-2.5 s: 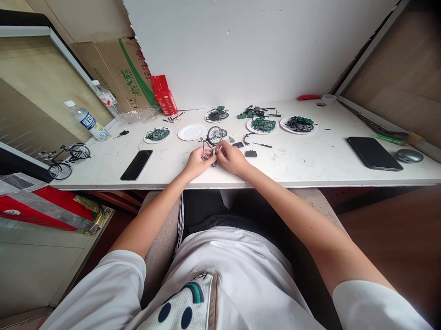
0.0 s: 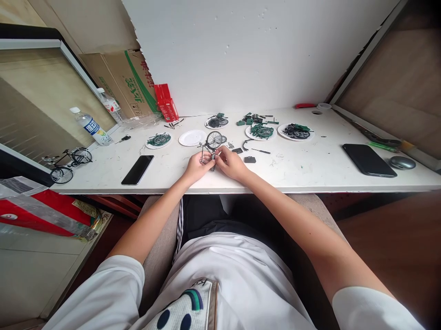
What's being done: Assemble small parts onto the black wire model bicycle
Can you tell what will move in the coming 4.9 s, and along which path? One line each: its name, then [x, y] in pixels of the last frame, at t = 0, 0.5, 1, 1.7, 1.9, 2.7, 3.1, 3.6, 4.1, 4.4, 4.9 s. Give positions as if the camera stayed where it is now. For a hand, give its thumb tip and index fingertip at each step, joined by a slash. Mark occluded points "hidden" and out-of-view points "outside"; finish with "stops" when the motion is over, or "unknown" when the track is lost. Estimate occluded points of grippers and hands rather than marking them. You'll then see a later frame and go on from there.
partly assembled black wire model bicycle: [211, 149] [210, 149] [210, 148] [210, 147] [210, 147] [199, 143] [195, 142] [193, 142] [194, 142] [196, 143] [203, 144]
left hand: [218, 161]/[213, 157] [217, 159]/[212, 156] [216, 160]/[212, 156] [217, 163]/[212, 154] [217, 162]/[212, 154] [209, 155]/[204, 149] [206, 153]/[199, 148] [204, 153]/[197, 148] [206, 153]/[199, 148] [207, 153]/[200, 149] [214, 156]/[208, 148]
right hand: [217, 157]/[216, 155] [216, 158]/[214, 155] [216, 158]/[215, 155] [216, 154]/[216, 153] [216, 154]/[216, 153] [237, 147]/[233, 149] [220, 160]/[217, 163] [206, 171]/[205, 173] [206, 172]/[207, 173] [208, 170]/[210, 171] [216, 154]/[216, 156]

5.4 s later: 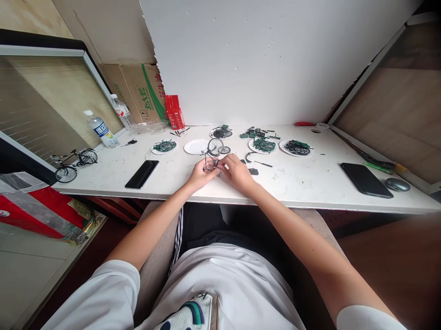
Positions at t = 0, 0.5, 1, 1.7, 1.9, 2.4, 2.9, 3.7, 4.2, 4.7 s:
right hand: [219, 165]/[220, 168] [220, 165]/[220, 165] [219, 165]/[222, 163] [220, 163]/[221, 161] [221, 162]/[219, 164] [221, 162]/[221, 162] [221, 162]/[220, 163] [235, 174]/[234, 174] [234, 179]/[233, 179] [235, 179]/[234, 179]

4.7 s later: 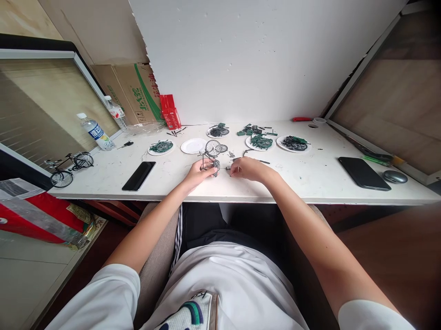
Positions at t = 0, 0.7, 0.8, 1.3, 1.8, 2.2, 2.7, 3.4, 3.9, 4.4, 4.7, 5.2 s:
right hand: [233, 177]/[232, 177] [238, 173]/[233, 174] [238, 173]/[233, 174] [236, 174]/[233, 176] [234, 172]/[233, 174] [221, 165]/[220, 167] [219, 167]/[219, 168] [217, 167]/[219, 163] stops

